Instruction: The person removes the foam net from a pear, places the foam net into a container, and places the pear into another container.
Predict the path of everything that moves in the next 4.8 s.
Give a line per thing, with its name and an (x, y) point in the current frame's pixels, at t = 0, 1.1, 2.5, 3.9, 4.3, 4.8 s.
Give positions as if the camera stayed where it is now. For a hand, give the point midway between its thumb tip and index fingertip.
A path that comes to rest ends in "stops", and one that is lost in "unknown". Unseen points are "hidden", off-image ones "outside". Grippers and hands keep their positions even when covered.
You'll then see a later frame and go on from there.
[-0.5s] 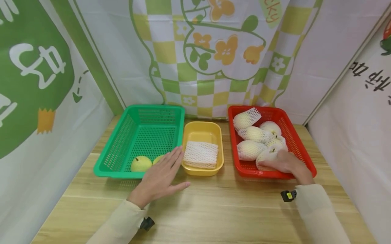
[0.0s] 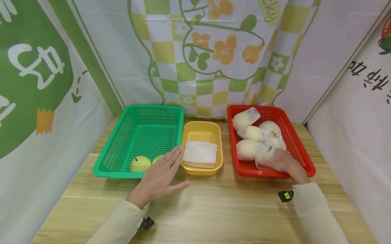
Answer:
yellow-green pear: (266, 158) (250, 145) (204, 190) (210, 194) stops
white foam net: (266, 157) (249, 146) (203, 190) (207, 195) stops
right hand: (258, 161) (240, 152) (206, 192) (204, 192) (200, 192) (199, 193)

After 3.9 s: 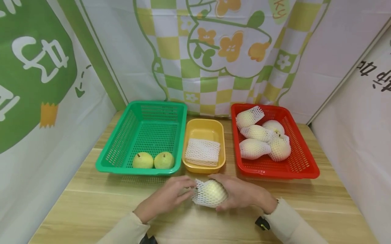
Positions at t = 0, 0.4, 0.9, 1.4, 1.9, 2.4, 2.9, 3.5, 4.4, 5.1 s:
yellow-green pear: (213, 192) (211, 191) (211, 190) (212, 191) (213, 191) (211, 192) (204, 191) (199, 190) stops
white foam net: (209, 193) (207, 192) (207, 192) (209, 192) (210, 193) (211, 193) (211, 191) (223, 186) (205, 146) (199, 148)
left hand: (192, 188) (197, 188) (198, 187) (198, 189) (201, 188) (205, 189) (197, 189) stops
right hand: (206, 190) (202, 190) (201, 191) (204, 190) (205, 189) (206, 191) (209, 188) (223, 183) (208, 145) (201, 147)

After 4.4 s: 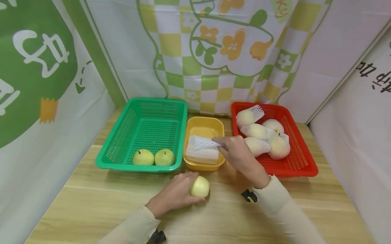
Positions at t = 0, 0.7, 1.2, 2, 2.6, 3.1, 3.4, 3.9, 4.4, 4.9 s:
yellow-green pear: (199, 187) (200, 187) (199, 187) (199, 187) (200, 186) (200, 191) (189, 181) (150, 150) (126, 145) (127, 151)
left hand: (197, 187) (196, 186) (196, 185) (196, 186) (197, 185) (196, 189) (187, 181) (150, 151) (126, 145) (126, 151)
right hand: (209, 143) (201, 145) (193, 158) (211, 147) (222, 152) (221, 152) unknown

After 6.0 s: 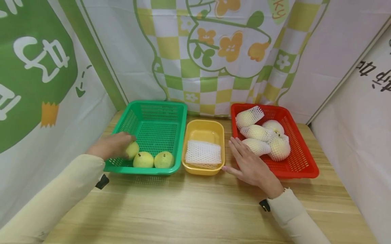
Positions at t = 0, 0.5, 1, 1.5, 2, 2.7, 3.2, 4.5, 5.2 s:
yellow-green pear: (254, 146) (254, 146) (254, 146) (254, 146) (254, 146) (254, 146) (250, 148) (251, 142) (231, 158)
white foam net: (256, 146) (256, 146) (256, 146) (256, 146) (256, 146) (256, 146) (248, 149) (249, 142) (228, 159)
left hand: (129, 150) (130, 145) (146, 139) (185, 156) (185, 160) unknown

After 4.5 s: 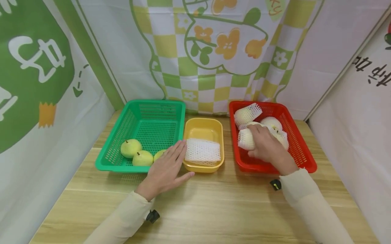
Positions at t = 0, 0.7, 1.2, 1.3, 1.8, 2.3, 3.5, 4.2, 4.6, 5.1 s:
yellow-green pear: (250, 139) (230, 155) (215, 179) (214, 182) (212, 188) (210, 191) (212, 188) stops
white foam net: (247, 139) (227, 155) (213, 180) (211, 183) (209, 189) (208, 192) (211, 187) stops
right hand: (242, 140) (220, 155) (210, 176) (209, 178) (206, 185) (205, 188) (207, 186) stops

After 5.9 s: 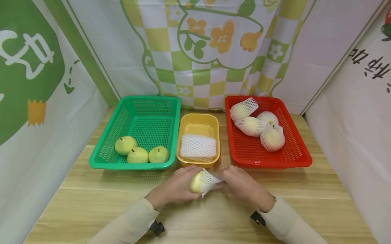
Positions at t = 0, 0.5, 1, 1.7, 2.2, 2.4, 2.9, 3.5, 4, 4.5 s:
yellow-green pear: (199, 182) (191, 183) (191, 184) (191, 185) (191, 184) (191, 184) (191, 184) (191, 185) (191, 184) (192, 179)
white foam net: (210, 182) (217, 175) (204, 147) (191, 136) (194, 140) (195, 141) (197, 137) stops
left hand: (197, 180) (188, 180) (187, 183) (186, 183) (186, 183) (186, 183) (187, 182) (186, 183) (187, 183) (190, 176)
right hand: (208, 183) (219, 176) (209, 147) (195, 134) (188, 147) (183, 148) (187, 141) (211, 140) (215, 148) unknown

